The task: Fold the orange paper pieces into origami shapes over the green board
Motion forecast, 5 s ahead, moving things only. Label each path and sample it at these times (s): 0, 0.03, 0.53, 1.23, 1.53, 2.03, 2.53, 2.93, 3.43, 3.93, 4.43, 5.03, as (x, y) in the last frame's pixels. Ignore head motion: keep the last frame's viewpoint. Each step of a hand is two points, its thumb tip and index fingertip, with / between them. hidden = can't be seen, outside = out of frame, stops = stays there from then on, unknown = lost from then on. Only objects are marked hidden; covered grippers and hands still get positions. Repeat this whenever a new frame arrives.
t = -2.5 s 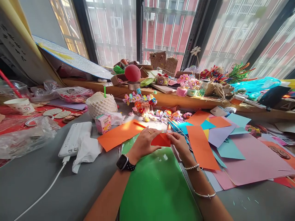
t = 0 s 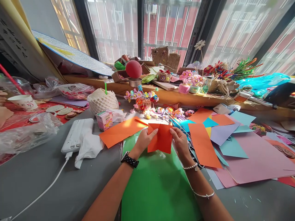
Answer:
small folded orange paper: (159, 138) (160, 138) (164, 137) (163, 140) (164, 140) (164, 139) (165, 144) (165, 147) (160, 141) (163, 142) (158, 137) (160, 134)
left hand: (159, 130)/(157, 136) (160, 131)/(157, 136) (162, 132)/(163, 131) (163, 134)/(163, 134) (163, 134)/(163, 134) (162, 133)/(162, 134) (163, 132)/(162, 133) (163, 132)/(162, 133) (157, 128)/(157, 129) (159, 128)/(162, 130) (154, 126)/(155, 127) (158, 139)/(164, 127)
right hand: (170, 130)/(166, 130) (170, 131)/(166, 130) (169, 132)/(165, 129) (167, 132)/(164, 132) (167, 132)/(164, 132) (167, 132)/(164, 131) (168, 131)/(167, 133) (168, 131)/(165, 133) (166, 133)/(161, 131) (164, 133)/(163, 135) (163, 134)/(160, 137) (167, 132)/(164, 134)

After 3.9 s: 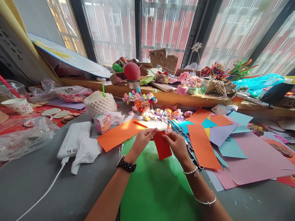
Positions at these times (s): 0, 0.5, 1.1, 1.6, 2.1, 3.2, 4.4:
small folded orange paper: (162, 144) (157, 140) (159, 136) (160, 135) (162, 140) (166, 141) (164, 145)
left hand: (158, 131)/(161, 132) (153, 128)/(153, 129) (157, 142)/(163, 129) (165, 141)/(162, 130) (167, 144)/(165, 133) (165, 138)/(167, 133) (161, 135)/(162, 136)
right hand: (163, 136)/(162, 138) (162, 137)/(159, 139) (166, 134)/(163, 136) (164, 135)/(163, 127) (164, 134)/(164, 129) (168, 133)/(166, 128) (167, 132)/(164, 134)

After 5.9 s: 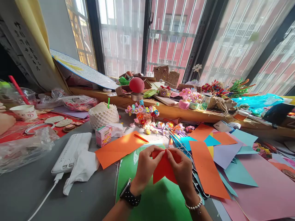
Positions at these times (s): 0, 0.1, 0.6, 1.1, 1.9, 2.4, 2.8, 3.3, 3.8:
left hand: (163, 151)/(164, 153) (163, 152)/(164, 155) (165, 155)/(167, 156) (164, 156)/(167, 156) (165, 156)/(168, 157) (165, 156)/(168, 157) (164, 152)/(164, 155) (161, 152)/(161, 144) (162, 153)/(163, 148)

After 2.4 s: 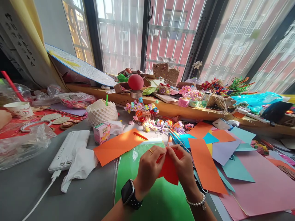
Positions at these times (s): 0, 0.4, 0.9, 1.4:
small folded orange paper: (168, 167) (166, 165) (162, 162) (164, 158)
left hand: (164, 153)/(167, 154) (163, 149)/(163, 151) (160, 149)/(160, 141) (161, 150)/(162, 145)

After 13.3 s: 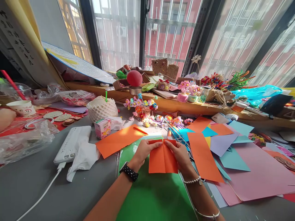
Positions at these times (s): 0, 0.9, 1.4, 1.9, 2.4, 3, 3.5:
small folded orange paper: (163, 157) (162, 153) (162, 151) (162, 149) (161, 149) (162, 148) (162, 146)

